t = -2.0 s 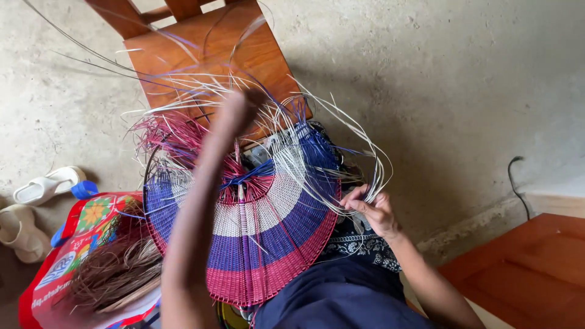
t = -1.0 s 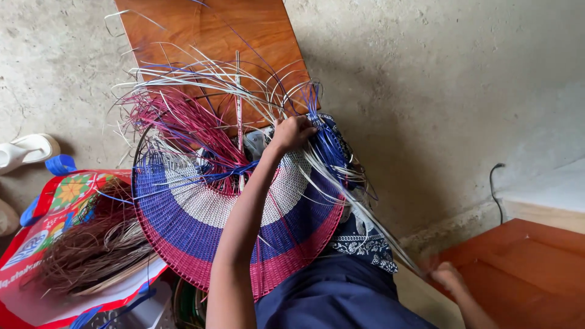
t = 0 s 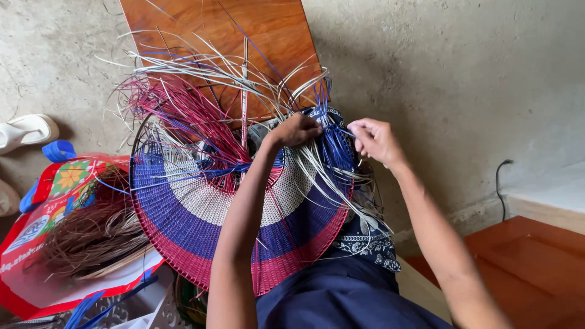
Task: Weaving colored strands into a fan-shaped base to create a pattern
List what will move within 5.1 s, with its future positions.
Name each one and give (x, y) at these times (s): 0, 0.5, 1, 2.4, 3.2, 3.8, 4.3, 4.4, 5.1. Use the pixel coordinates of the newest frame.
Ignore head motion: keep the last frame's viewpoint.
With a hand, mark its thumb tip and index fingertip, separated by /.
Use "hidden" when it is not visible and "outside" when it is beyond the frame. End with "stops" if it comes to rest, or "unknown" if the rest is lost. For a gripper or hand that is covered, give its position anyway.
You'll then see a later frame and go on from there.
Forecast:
right hand: (354, 130)/(349, 127) (325, 132)/(319, 132) (495, 18)/(489, 19) (323, 137)/(326, 136) (319, 136)/(323, 132) (322, 121)/(328, 121) (324, 120)/(329, 119) (319, 117)/(323, 115) (327, 133)/(333, 127)

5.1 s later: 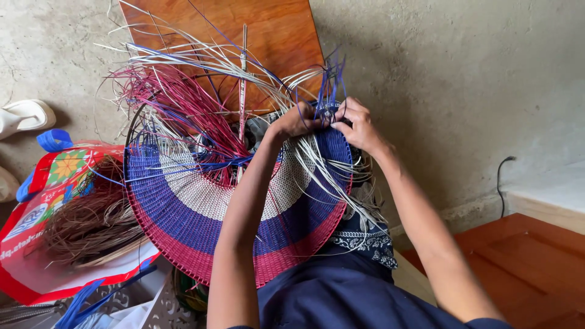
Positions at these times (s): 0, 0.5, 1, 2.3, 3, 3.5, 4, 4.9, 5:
left hand: (323, 124)/(318, 128) (328, 119)/(325, 116) (329, 122)/(321, 125) (327, 118)/(325, 116) (336, 120)/(323, 122) stops
right hand: (329, 126)/(336, 120) (332, 108)/(333, 105) (333, 118)/(334, 118) (324, 113)/(326, 109) (329, 126)/(332, 119) (327, 101)/(328, 100) (331, 108)/(337, 111) (329, 111)/(332, 106) (327, 113)/(329, 108)

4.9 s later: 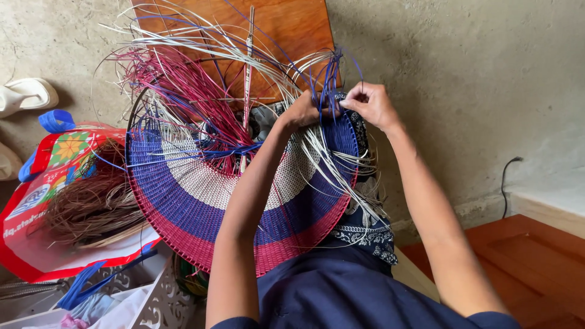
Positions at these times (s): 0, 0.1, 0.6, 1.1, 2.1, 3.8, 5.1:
left hand: (342, 114)/(331, 114) (344, 114)/(335, 114) (343, 113)/(337, 116) (346, 115)/(337, 116) (330, 106)/(325, 101) unknown
right hand: (340, 105)/(343, 100) (338, 106)/(340, 102) (333, 104)/(339, 104) (347, 116)/(349, 114) (324, 112)/(327, 108) (326, 157)/(347, 129) (345, 125)/(350, 115)

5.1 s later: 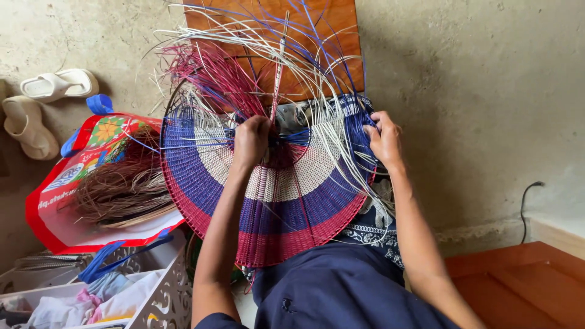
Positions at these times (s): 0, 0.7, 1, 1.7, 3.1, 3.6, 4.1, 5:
left hand: (269, 122)/(268, 122) (280, 137)/(273, 131) (281, 137)/(275, 132) (283, 139)/(273, 136) (281, 140)/(272, 134) (275, 137)/(268, 134) stops
right hand: (366, 125)/(371, 116) (372, 114)/(372, 101) (366, 114)/(368, 112) (373, 110)/(372, 108) (380, 104)/(374, 106) (456, 96)/(463, 87) (371, 146)/(368, 151) (365, 135)/(368, 133)

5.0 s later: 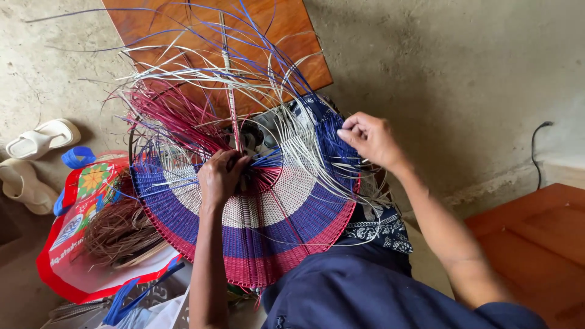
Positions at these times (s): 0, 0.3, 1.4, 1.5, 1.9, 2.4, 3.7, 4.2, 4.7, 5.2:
right hand: (339, 137)/(342, 135) (331, 167)/(343, 161) (466, 131)/(445, 134) (391, 109)/(381, 111) (334, 101)/(329, 108) (333, 100)/(332, 106) (345, 108)/(350, 115) (337, 118)/(339, 119) (344, 104)/(345, 114) (333, 116)/(336, 119)

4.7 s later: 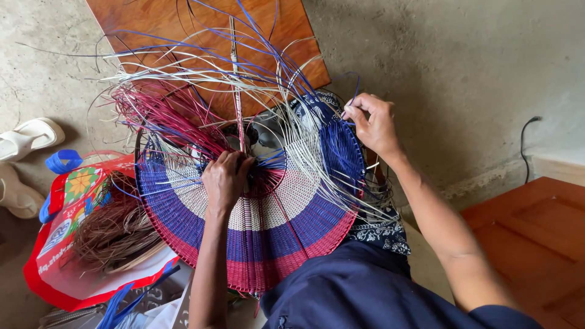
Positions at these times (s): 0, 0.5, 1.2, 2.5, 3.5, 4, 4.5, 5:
striped woven fan with loose strand ends: (249, 204) (244, 203) (245, 197) (239, 197) (229, 200) (229, 201) (236, 196) (245, 190)
left hand: (253, 159)/(242, 158) (253, 159)/(241, 156) (338, 93)/(332, 96) (325, 115)/(325, 115) (317, 128)/(314, 128) (310, 125)/(303, 110) (311, 120)/(308, 111) (322, 126)/(323, 127)
right hand: (344, 105)/(345, 115) (333, 117)/(336, 120) (334, 121)/(330, 125) (332, 126)/(335, 115) (323, 136)/(326, 128) (325, 133)/(321, 125) (318, 128)/(316, 136) (428, 36)/(411, 42)

